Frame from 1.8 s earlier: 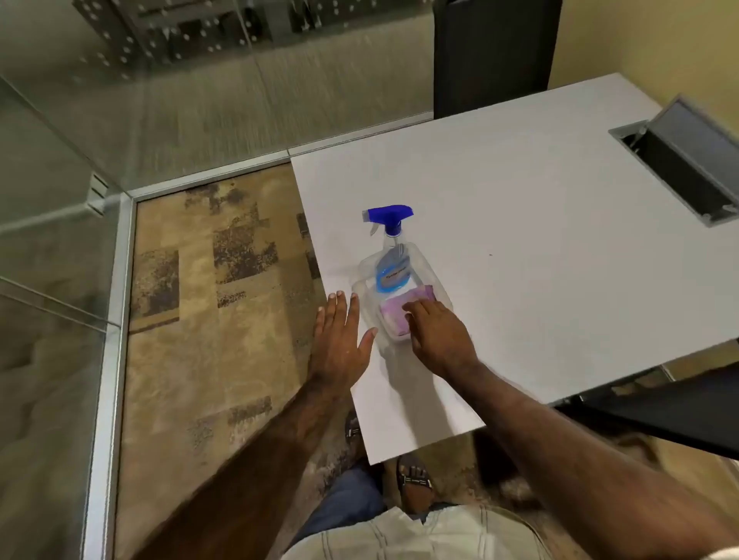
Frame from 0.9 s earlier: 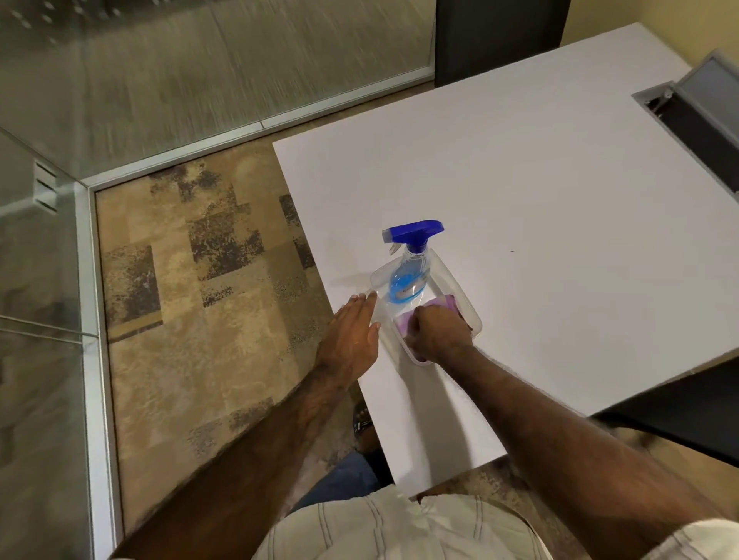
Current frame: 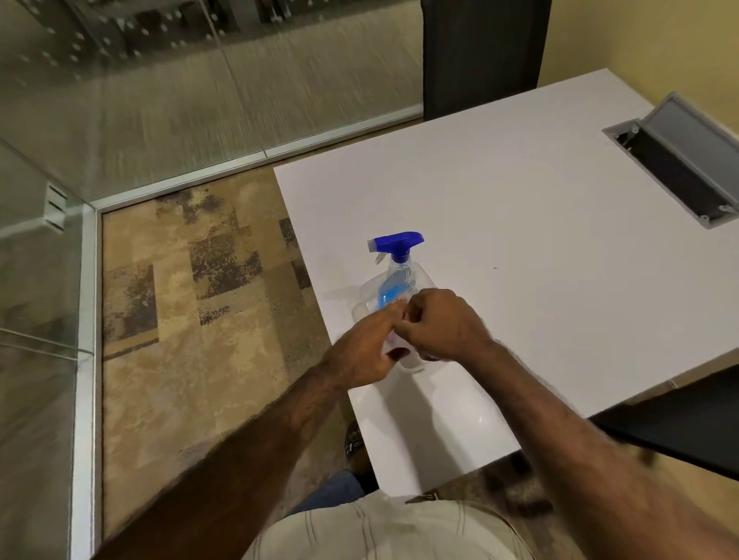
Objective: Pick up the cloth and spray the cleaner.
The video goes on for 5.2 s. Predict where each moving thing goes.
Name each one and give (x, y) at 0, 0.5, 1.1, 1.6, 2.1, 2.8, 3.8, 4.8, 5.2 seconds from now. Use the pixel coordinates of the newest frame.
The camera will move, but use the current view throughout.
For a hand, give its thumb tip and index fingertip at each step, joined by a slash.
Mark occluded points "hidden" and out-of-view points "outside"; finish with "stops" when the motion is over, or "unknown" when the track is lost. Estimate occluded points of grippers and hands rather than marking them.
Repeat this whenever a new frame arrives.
purple stained cloth: (401, 346) (386, 356) (345, 359) (319, 349) (323, 343) (298, 330) (291, 325) (282, 315) (283, 320)
spray bottle with blue trigger head: (397, 272) (397, 272) (397, 272) (397, 272) (397, 272) (389, 271) (404, 311) (403, 297) (395, 273)
left hand: (411, 348)/(408, 306) (372, 338)/(379, 333) (334, 346)/(331, 334) (264, 327)/(319, 325) (271, 314)/(317, 307) (236, 307)/(288, 298) (227, 300)/(290, 289) (206, 301)/(267, 283) (213, 300)/(272, 285)
right hand: (396, 321)/(413, 328) (394, 301)/(396, 320) (358, 308)/(355, 305) (336, 322)/(334, 309) (374, 286)/(399, 282) (363, 265)/(365, 243) (318, 287)/(339, 282) (364, 296)/(364, 281) (375, 260)/(366, 245)

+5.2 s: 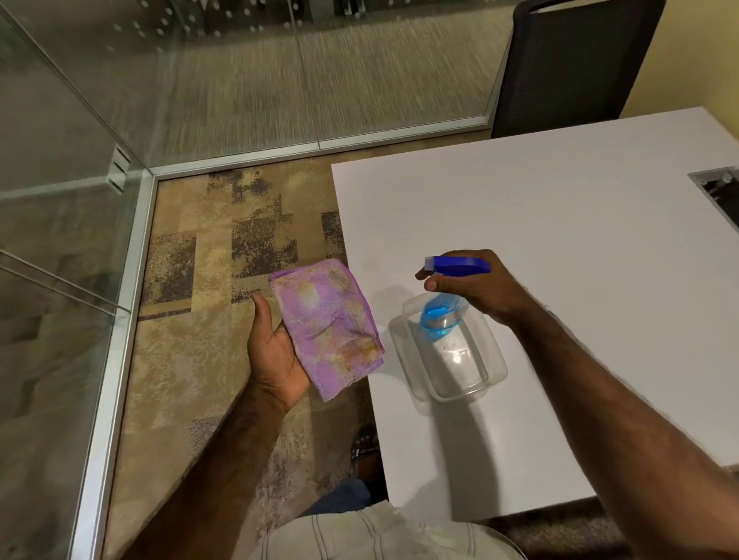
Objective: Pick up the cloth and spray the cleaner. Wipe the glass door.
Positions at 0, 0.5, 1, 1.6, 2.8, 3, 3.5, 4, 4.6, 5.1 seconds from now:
purple stained cloth: (327, 328) (326, 330) (334, 335) (360, 358) outside outside outside outside outside outside
left hand: (264, 297)/(322, 290) (266, 298)/(323, 295) (273, 302)/(328, 303) (303, 320)/(354, 312) outside/(164, 545) outside outside outside outside unknown
right hand: (431, 283)/(425, 266) (419, 275)/(414, 264) (420, 283)/(418, 258) (476, 313)/(499, 267) outside/(220, 512) outside outside outside outside outside

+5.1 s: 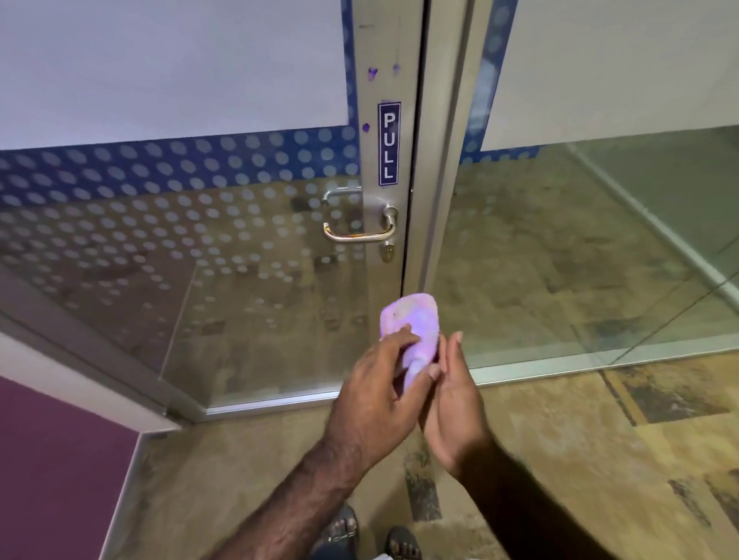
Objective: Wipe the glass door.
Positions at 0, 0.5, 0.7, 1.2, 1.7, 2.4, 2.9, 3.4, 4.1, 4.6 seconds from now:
purple stained cloth: (412, 333) (400, 300) (405, 280) (456, 125) (379, 98) (399, 52) (398, 129) (398, 110) (384, 101) (398, 145)
left hand: (430, 373)/(416, 340) (310, 280)/(299, 247) (286, 242)/(255, 205) (283, 223)/(254, 186) stops
right hand: (449, 332)/(396, 328) (445, 285)/(392, 275) (439, 263)/(397, 253) (444, 137)/(474, 111) (345, 138)/(386, 85) (376, 92)/(413, 47) (399, 156)/(410, 113) (394, 146)/(408, 100) (378, 134)/(405, 71) (392, 174)/(404, 126)

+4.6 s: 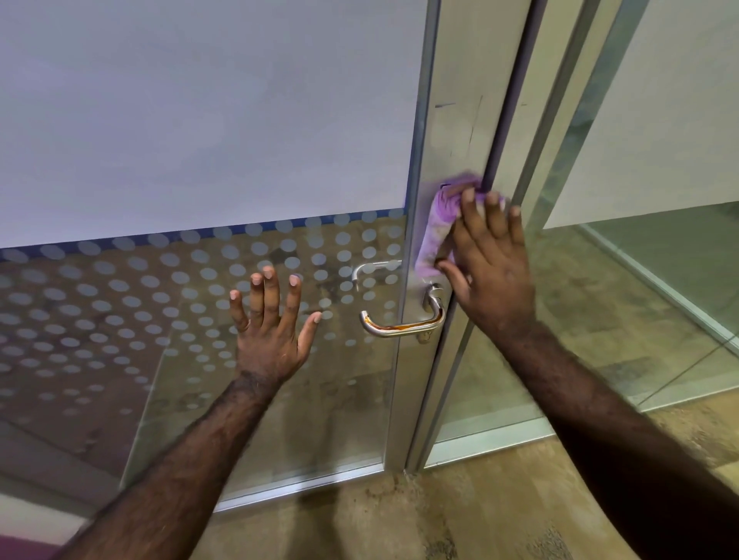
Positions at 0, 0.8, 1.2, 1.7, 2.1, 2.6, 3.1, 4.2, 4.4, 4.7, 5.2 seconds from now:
purple stained cloth: (454, 225) (478, 100) (456, 231) (460, 248) (475, 273) (505, 358) (502, 470) (536, 544) (526, 540) (522, 532) (505, 491)
left hand: (313, 310)/(282, 273) (311, 310)/(281, 272) (314, 309)/(284, 271) (315, 317)/(281, 275) (416, 358)/(397, 298) (468, 395)/(480, 359) (472, 420)/(488, 415) (468, 541)/(484, 503) (446, 479)/(462, 463) (501, 527)/(464, 462) (478, 485)/(452, 433)
right hand: (445, 255)/(465, 206) (470, 150)/(512, 71) (457, 261)/(465, 211) (458, 273)/(504, 218) (466, 292)/(519, 238) (520, 358)/(542, 308) (574, 432)/(558, 375) (557, 516)/(538, 488) (570, 522)/(565, 518) (560, 511)/(545, 485) (558, 531)/(512, 474)

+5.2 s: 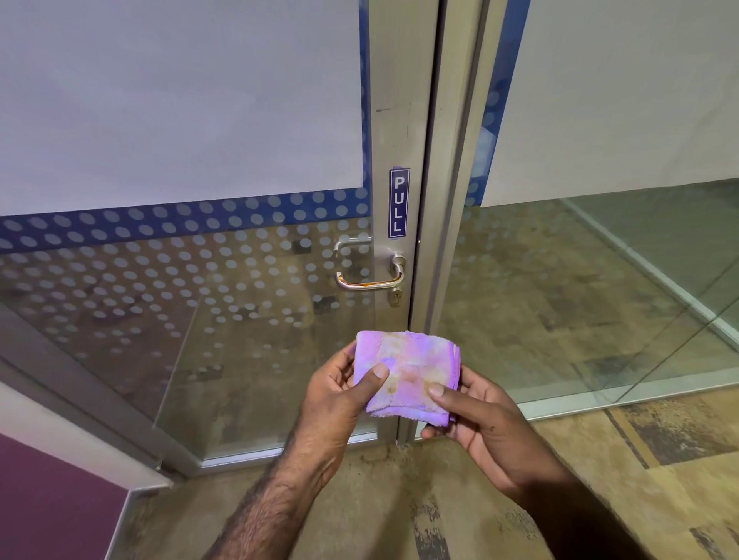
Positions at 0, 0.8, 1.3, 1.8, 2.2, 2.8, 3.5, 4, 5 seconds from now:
purple stained cloth: (406, 375) (427, 327) (413, 260) (393, 274) (386, 279) (345, 281) (395, 280) (372, 284) (398, 277)
left hand: (386, 368)/(380, 344) (420, 340)/(409, 337) (288, 283)/(269, 252) (283, 266)/(267, 233) stops
right hand: (429, 390)/(417, 369) (426, 328)/(415, 311) (420, 272)/(416, 240) (387, 300)/(389, 256) (391, 287)/(387, 264) (338, 290)/(337, 262) (412, 286)/(388, 272) (367, 293)/(361, 268) (409, 287)/(383, 278)

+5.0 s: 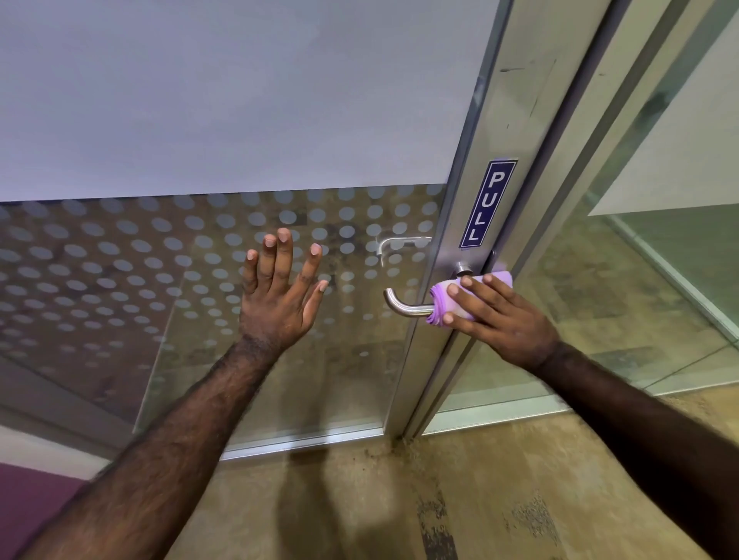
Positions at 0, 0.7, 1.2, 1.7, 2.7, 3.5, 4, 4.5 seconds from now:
purple stained cloth: (464, 298) (418, 307) (415, 307) (458, 305) (450, 309) (516, 382) (583, 413) (570, 443)
left hand: (315, 274)/(299, 237) (315, 273)/(300, 236) (315, 274)/(300, 237) (317, 274)/(302, 238) (317, 275)/(302, 236) (514, 434)/(506, 397) (561, 426)/(551, 420) (518, 394)/(532, 398)
right hand: (476, 310)/(447, 300) (406, 317)/(406, 283) (409, 323)/(403, 291) (462, 315)/(449, 287) (470, 324)/(443, 295) (544, 366)/(511, 341) (583, 418)/(562, 374) (629, 483)/(602, 420)

